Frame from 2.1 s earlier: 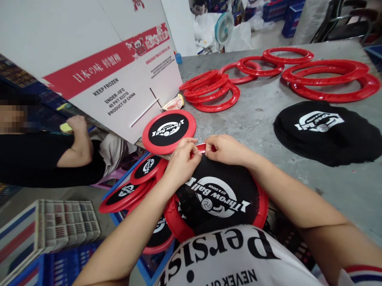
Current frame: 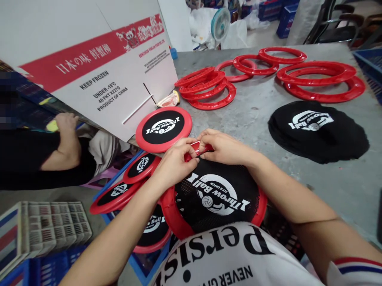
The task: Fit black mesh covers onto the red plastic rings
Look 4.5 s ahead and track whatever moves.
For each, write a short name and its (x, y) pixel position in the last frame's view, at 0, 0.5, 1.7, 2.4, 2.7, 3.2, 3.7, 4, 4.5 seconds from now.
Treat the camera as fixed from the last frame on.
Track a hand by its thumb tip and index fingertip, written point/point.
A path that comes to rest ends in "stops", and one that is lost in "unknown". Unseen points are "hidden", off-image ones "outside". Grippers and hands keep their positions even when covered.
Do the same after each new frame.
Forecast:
red ring with black mesh cover: (213, 194) (212, 194) (219, 192) (219, 192) (220, 190) stops
left hand: (198, 159)/(195, 161) (194, 153)/(193, 157) (199, 156)/(196, 159) (194, 155)/(192, 159) (200, 162)/(194, 161) (193, 165)/(195, 156) (193, 163)/(194, 160) (195, 162)/(193, 164) (193, 160)/(191, 163)

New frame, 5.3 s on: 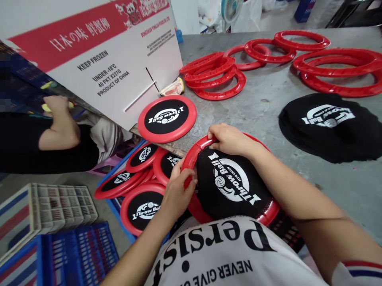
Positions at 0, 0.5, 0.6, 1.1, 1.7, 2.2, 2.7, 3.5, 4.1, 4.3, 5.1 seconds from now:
red ring with black mesh cover: (229, 181) (202, 178) (204, 180) (203, 180) (205, 181) (205, 180) (213, 186) (217, 187) stops
left hand: (193, 178)/(196, 176) (179, 154)/(183, 149) (181, 157)/(184, 156) (177, 162)/(180, 164) (181, 156)/(180, 147) (177, 146)/(177, 150) (191, 148)/(190, 152) (195, 146)/(195, 151) stops
right hand: (212, 146)/(209, 139) (207, 140)/(204, 122) (207, 142)/(202, 123) (206, 143)/(202, 127) (207, 143)/(203, 128) (207, 143)/(203, 130) (208, 143)/(200, 134) (207, 141)/(209, 144) (209, 141)/(211, 144) stops

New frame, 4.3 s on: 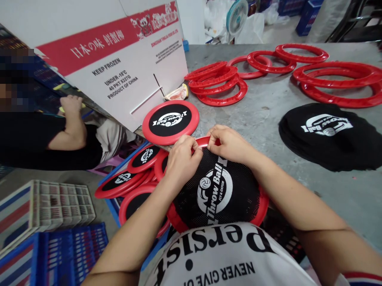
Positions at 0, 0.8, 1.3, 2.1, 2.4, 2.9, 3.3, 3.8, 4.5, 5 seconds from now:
left hand: (198, 148)/(197, 153) (196, 149)/(196, 153) (203, 150)/(202, 152) (199, 158)/(195, 154) (199, 153)/(197, 155) (197, 150)/(197, 152) (196, 150)/(197, 152) (197, 149)/(196, 152) (195, 161)/(195, 157) (201, 157)/(197, 155)
right hand: (211, 145)/(213, 148) (213, 147)/(214, 149) (209, 151)/(204, 148) (205, 149)/(206, 150) (205, 148)/(206, 150) (203, 147)/(208, 149) (205, 147)/(209, 149) (208, 146)/(209, 149) (208, 152)/(204, 149) (204, 148)/(206, 150)

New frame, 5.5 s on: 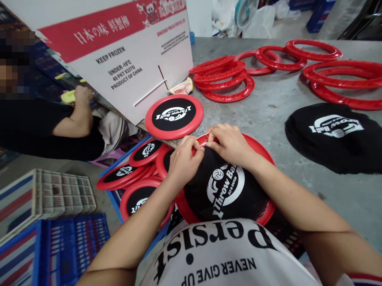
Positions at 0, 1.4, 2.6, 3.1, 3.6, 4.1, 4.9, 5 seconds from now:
red ring with black mesh cover: (225, 183) (214, 181) (218, 183) stops
left hand: (201, 148)/(199, 152) (191, 150)/(192, 142) (210, 150)/(208, 146) (212, 148)/(207, 148) (208, 142)/(203, 145) (205, 141)/(202, 145) (198, 139)/(201, 138) (198, 140)/(202, 138)
right hand: (208, 141)/(210, 144) (217, 138)/(215, 137) (217, 143)/(218, 144) (218, 141)/(220, 142) (216, 138)/(218, 141) (217, 137)/(217, 142) (210, 142)/(206, 144) (208, 145)/(206, 147)

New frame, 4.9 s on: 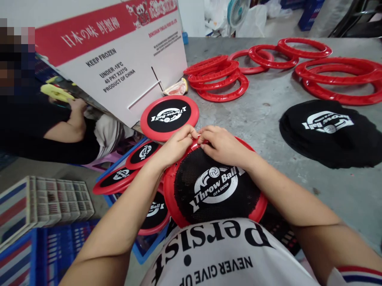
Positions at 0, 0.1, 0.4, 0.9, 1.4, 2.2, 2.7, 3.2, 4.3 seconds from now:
left hand: (193, 140)/(196, 139) (193, 141)/(197, 138) (196, 149)/(197, 146) (199, 146)/(197, 148) (197, 144)/(196, 146) (195, 151)/(196, 147) (201, 147)/(197, 150) (199, 145)/(195, 148) (191, 133)/(194, 136)
right hand: (205, 143)/(201, 144) (203, 145)/(201, 147) (206, 143)/(207, 146) (207, 142)/(208, 145) (208, 138)/(208, 144) (207, 146)/(205, 145) (206, 142)/(208, 145) (208, 140)/(208, 143) (210, 137)/(206, 136)

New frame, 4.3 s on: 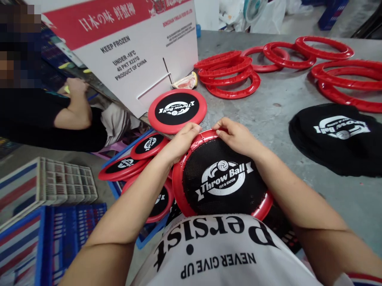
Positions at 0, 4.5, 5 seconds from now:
red ring with black mesh cover: (222, 176) (241, 145) (239, 145)
left hand: (200, 126)/(202, 130) (198, 126)/(194, 117) (217, 131)/(222, 127)

